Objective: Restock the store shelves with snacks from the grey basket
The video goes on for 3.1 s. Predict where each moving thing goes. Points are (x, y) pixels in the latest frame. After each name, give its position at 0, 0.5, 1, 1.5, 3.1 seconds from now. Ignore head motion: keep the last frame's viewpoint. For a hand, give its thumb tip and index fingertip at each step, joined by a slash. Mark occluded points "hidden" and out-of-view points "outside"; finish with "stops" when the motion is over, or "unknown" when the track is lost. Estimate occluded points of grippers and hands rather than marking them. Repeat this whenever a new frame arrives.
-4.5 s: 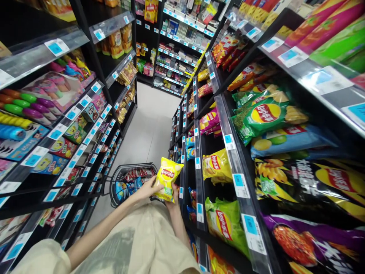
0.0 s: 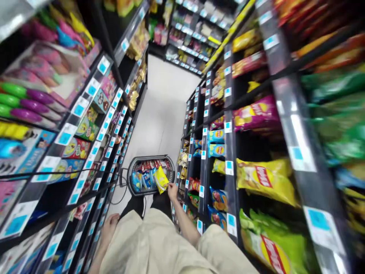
yellow Lay's chip bag: (161, 180) (158, 175) (157, 181) (163, 186) (169, 180)
right hand: (168, 185)/(166, 184) (165, 188)/(166, 187) (176, 199)/(176, 195) (186, 196)/(184, 193) (185, 193)/(180, 189)

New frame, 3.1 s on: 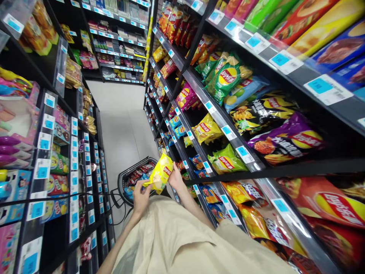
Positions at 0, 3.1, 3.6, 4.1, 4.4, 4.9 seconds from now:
yellow Lay's chip bag: (160, 174) (197, 141) (197, 141) (197, 141) (197, 141) hidden
red and white candy packet: hidden (150, 171) (150, 170) (149, 168) (145, 174) (138, 179)
right hand: (169, 163)/(166, 164) (152, 175)/(153, 175) (150, 171)/(148, 168) (152, 166)/(153, 167) (146, 170)/(147, 171) (140, 181)/(142, 181)

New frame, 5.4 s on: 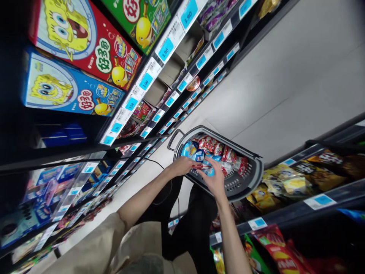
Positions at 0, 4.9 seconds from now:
right hand: (199, 168)/(203, 161) (221, 167)/(224, 161)

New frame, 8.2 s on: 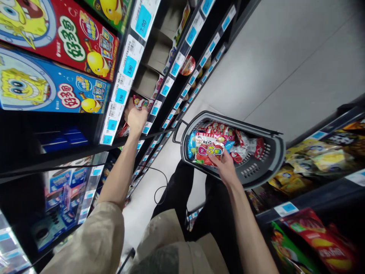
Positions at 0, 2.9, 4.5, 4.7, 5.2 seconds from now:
red and white candy packet: (209, 148) (143, 106) (138, 108) (138, 108) hidden
red and white candy packet: hidden hidden (257, 148) (247, 158) (234, 232)
left hand: (145, 105)/(137, 98) (141, 109)/(139, 98) (199, 203)/(206, 201) (200, 202)/(208, 200) (211, 240)/(235, 211)
right hand: (208, 153)/(211, 143) (172, 105)/(167, 105) (248, 158)/(249, 154) (242, 170)/(242, 165) outside/(230, 243)

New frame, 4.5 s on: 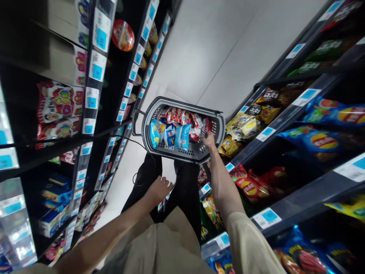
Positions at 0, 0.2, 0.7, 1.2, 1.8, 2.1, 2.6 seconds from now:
red and white candy packet: (208, 127) (200, 139) (185, 218) hidden hidden hidden hidden
left hand: (166, 190)/(172, 185) (165, 191)/(172, 186) (172, 226)/(186, 197) unknown
right hand: (202, 137)/(203, 133) (198, 150)/(198, 146) outside/(184, 227) unknown

